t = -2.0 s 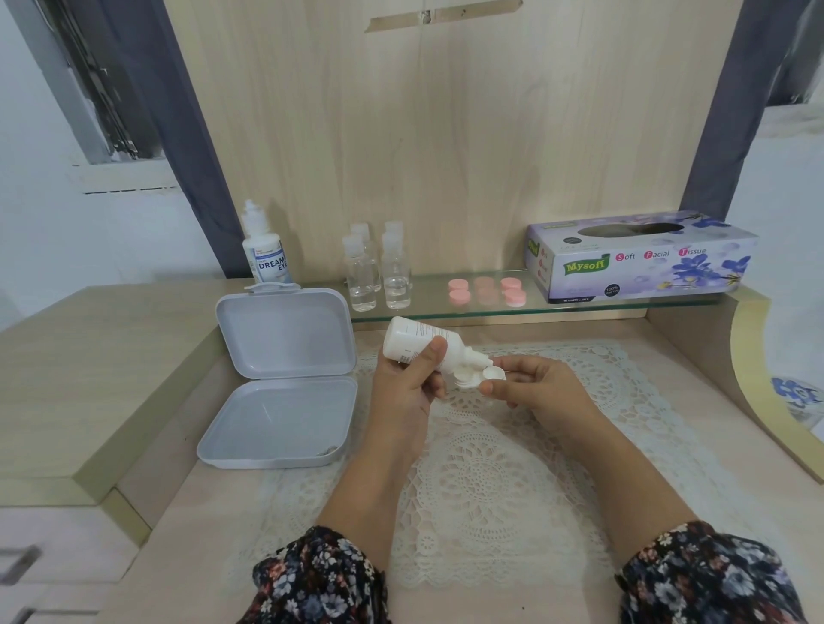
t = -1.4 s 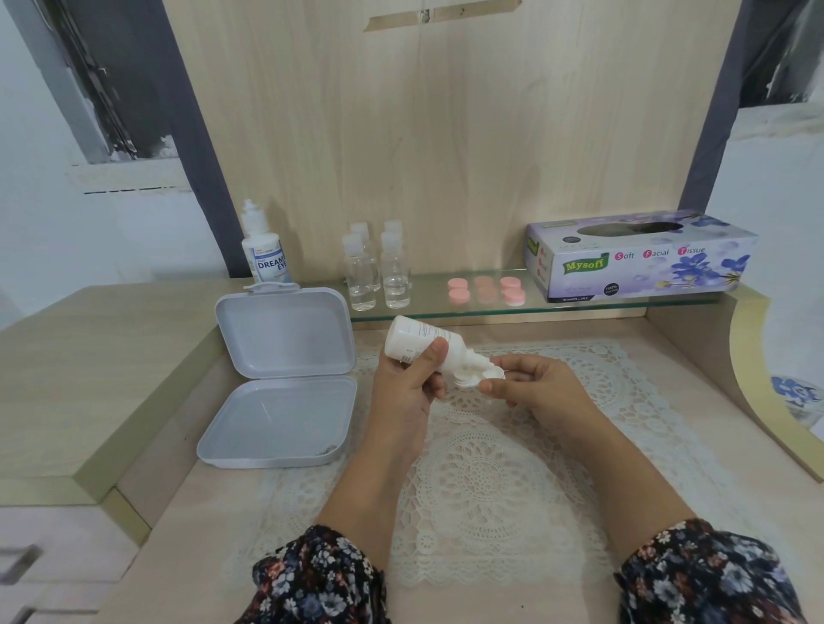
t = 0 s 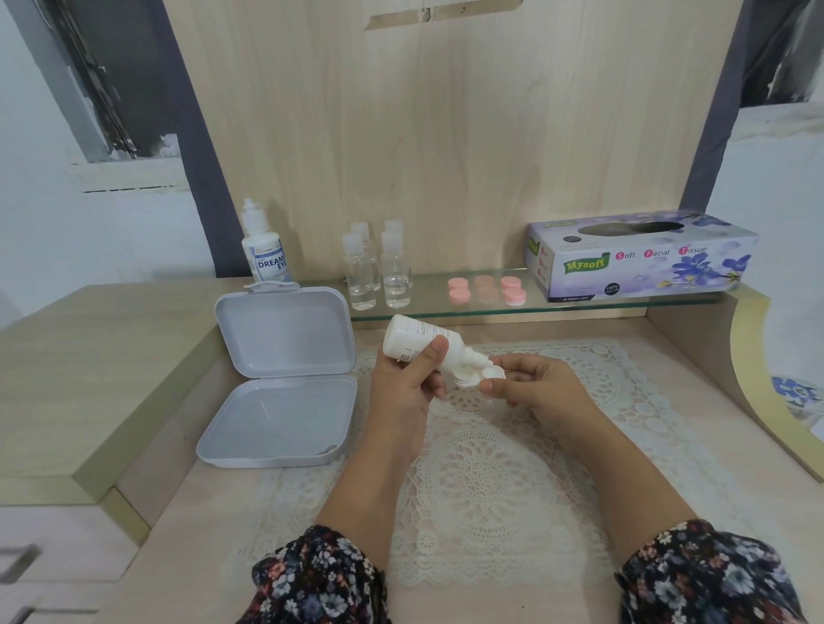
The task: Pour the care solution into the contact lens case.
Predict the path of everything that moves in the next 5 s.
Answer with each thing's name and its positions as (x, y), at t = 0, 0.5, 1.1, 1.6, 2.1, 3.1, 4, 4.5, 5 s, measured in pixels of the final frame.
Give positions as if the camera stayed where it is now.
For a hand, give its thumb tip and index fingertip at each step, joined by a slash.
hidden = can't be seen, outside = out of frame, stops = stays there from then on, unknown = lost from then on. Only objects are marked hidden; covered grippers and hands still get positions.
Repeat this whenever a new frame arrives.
left hand: (448, 339)/(431, 334) (446, 344)/(432, 334) (448, 340)/(432, 332) (449, 337)/(431, 332) (445, 342)/(433, 334) (443, 335)/(430, 335) (442, 340)/(431, 334) (441, 340)/(432, 335) (415, 329)/(413, 335)

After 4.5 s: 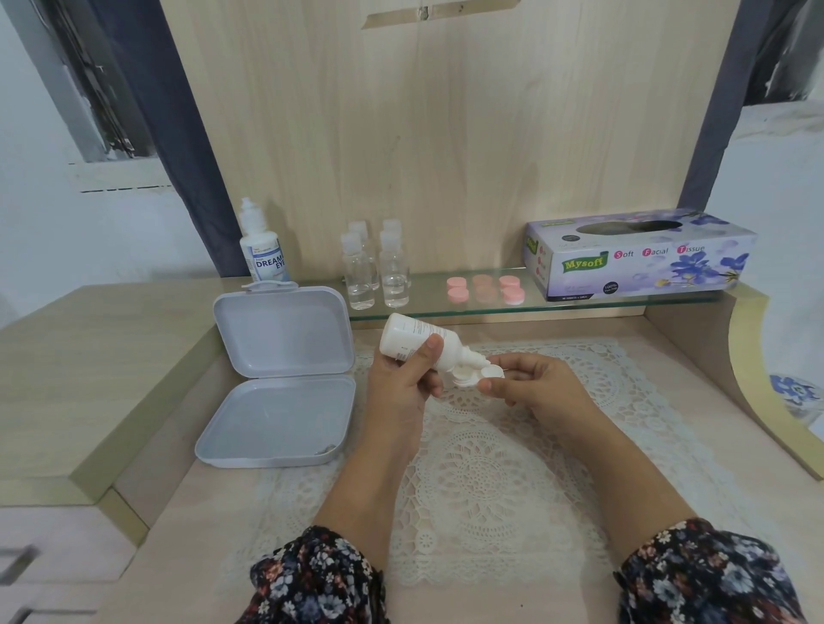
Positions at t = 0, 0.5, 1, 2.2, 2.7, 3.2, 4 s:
white solution bottle: (425, 342) (413, 347) (406, 350) (401, 352) (401, 351) (402, 351) (412, 354)
white bottle cap: hidden (447, 374) (447, 374) (447, 374) (447, 371) (457, 362) (476, 346)
white contact lens case: (479, 374) (479, 384) (481, 406) stops
left hand: (440, 339)/(430, 334) (413, 328)/(411, 334) (406, 331)/(416, 339) (400, 332)/(411, 343) (395, 331)/(411, 343) (401, 332)/(411, 341) (414, 333)/(421, 340)
right hand: (478, 388)/(479, 366) (478, 396)/(479, 377) (472, 414)/(481, 400) (477, 357)/(508, 379) (443, 376)/(441, 350) (441, 368)/(442, 359) (479, 356)/(479, 332)

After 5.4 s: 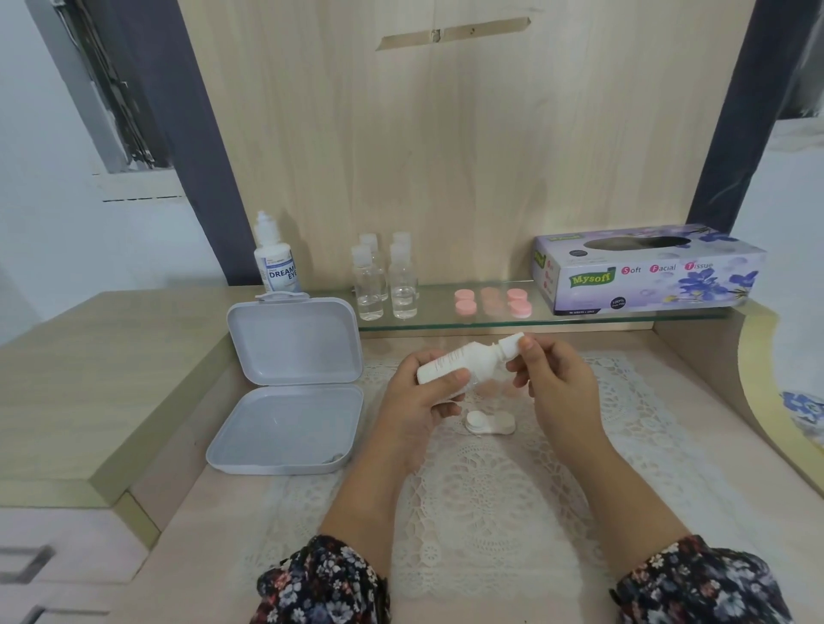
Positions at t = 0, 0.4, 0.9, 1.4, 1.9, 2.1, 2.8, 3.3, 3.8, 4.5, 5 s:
white solution bottle: (461, 368) (463, 369) (427, 364) (415, 368) stops
white bottle cap: (511, 345) (510, 347) (424, 326) (412, 333) stops
pink lens case lid: (485, 387) (485, 387) (485, 387) (485, 387) (485, 387) (485, 387) (485, 387) (485, 387) (473, 389) (470, 401) (468, 410)
left hand: (468, 375)/(454, 360) (478, 393)/(460, 359) (454, 374)/(423, 351) (440, 376)/(408, 353) (433, 363)/(396, 354) (410, 367)/(396, 364) (468, 384)/(478, 387) (491, 386)/(487, 385) (443, 389)/(477, 351) (467, 387)/(483, 370) (468, 408)/(480, 393)
right hand: (526, 340)/(512, 345) (525, 341)/(512, 340) (515, 367)/(509, 353) (494, 425)/(496, 401) (497, 429)/(496, 402) (498, 427)/(496, 402) (496, 429)/(495, 407) (495, 429)/(496, 405) (498, 429)/(496, 409) (497, 429)/(496, 414) (496, 429)/(496, 418)

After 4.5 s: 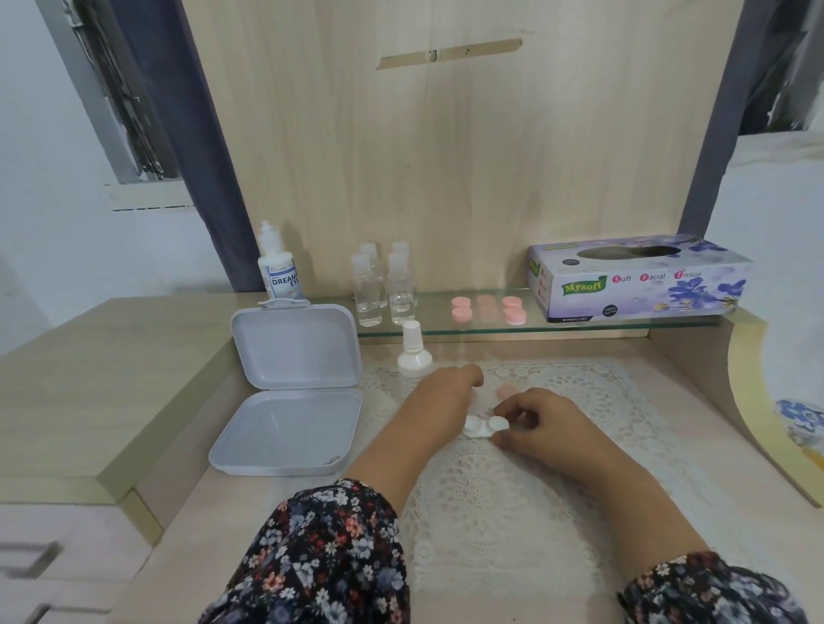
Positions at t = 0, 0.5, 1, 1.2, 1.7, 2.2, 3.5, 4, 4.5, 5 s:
pink lens case lid: (465, 406) (463, 415) (470, 421) stops
left hand: (463, 392)/(478, 375) (463, 412)/(475, 398) (475, 412)/(481, 406) (474, 411)/(481, 407) (478, 425)/(487, 399) (474, 425)/(485, 391) (484, 423)/(480, 385) (487, 425)/(475, 379) stops

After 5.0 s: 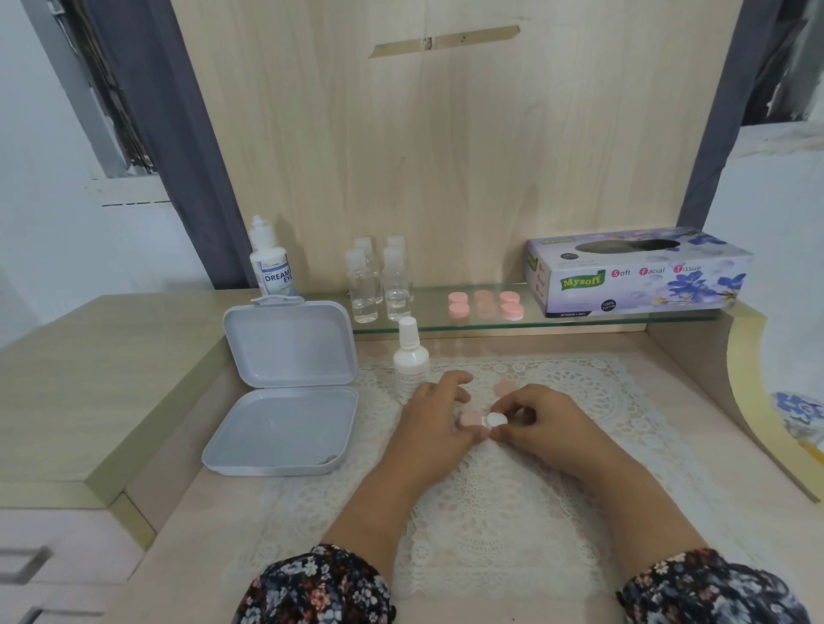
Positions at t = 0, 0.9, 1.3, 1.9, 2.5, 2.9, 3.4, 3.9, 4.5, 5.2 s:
pink lens case lid: (505, 387) (505, 387) (505, 387) (505, 387) (508, 389) (505, 401) (495, 418) stops
left hand: (486, 423)/(476, 372) (480, 421)/(477, 386) (485, 420)/(476, 386) (472, 419)/(479, 396) (473, 418)/(481, 405) (473, 417)/(481, 407) (471, 418)/(484, 410) stops
right hand: (488, 427)/(489, 418) (487, 426)/(489, 421) (486, 425)/(488, 420) (512, 388)/(511, 373) (509, 392)/(504, 375) (509, 405)/(494, 388) (496, 425)/(481, 413) (484, 432)/(492, 408) (482, 428)/(481, 390) (494, 421)/(487, 366)

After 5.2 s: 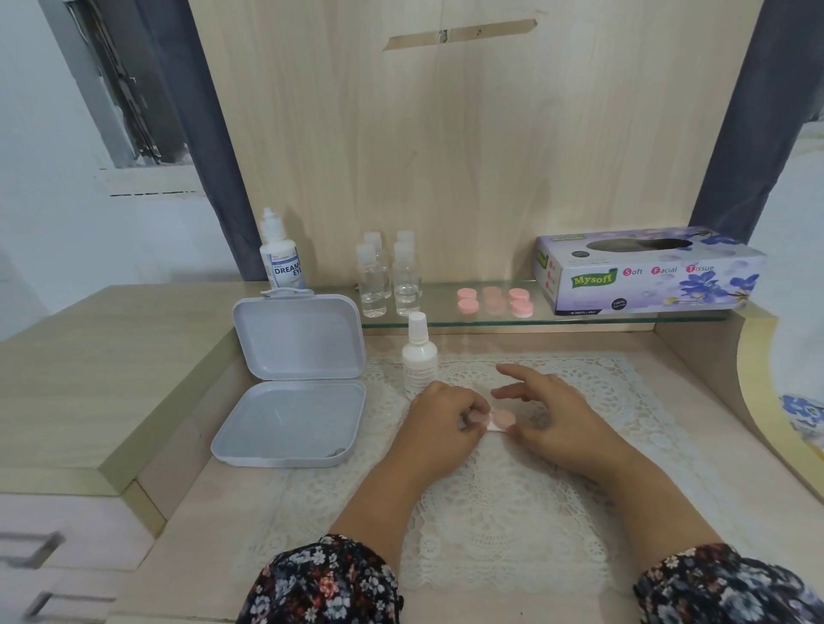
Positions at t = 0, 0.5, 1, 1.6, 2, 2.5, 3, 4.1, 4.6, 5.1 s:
white contact lens case: (492, 421) (491, 419) (491, 420) (491, 419) (491, 420) (492, 420) (491, 420) (472, 305) (448, 298) (443, 303)
pink lens case lid: (478, 417) (477, 415) (478, 416) (477, 415) (477, 416) (478, 417) (477, 416) (461, 295) (438, 288) (438, 295)
pink lens case lid: (503, 418) (502, 417) (504, 417) (503, 415) (502, 416) (503, 418) (504, 417) (481, 307) (457, 299) hidden
left hand: (479, 416)/(492, 409) (476, 414)/(491, 409) (480, 416)/(493, 409) (480, 414)/(491, 407) (479, 414)/(490, 406) (480, 416)/(491, 406) (481, 416)/(491, 407) (398, 383)/(414, 386) (393, 380)/(410, 378) (393, 380)/(410, 379)
right hand: (502, 417)/(496, 363) (495, 425)/(492, 369) (497, 424)/(495, 365) (492, 420)/(492, 367) (499, 416)/(490, 374) (503, 415)/(493, 372) (502, 416)/(491, 374) (477, 309)/(476, 279) (436, 294)/(442, 264) (428, 300)/(441, 273)

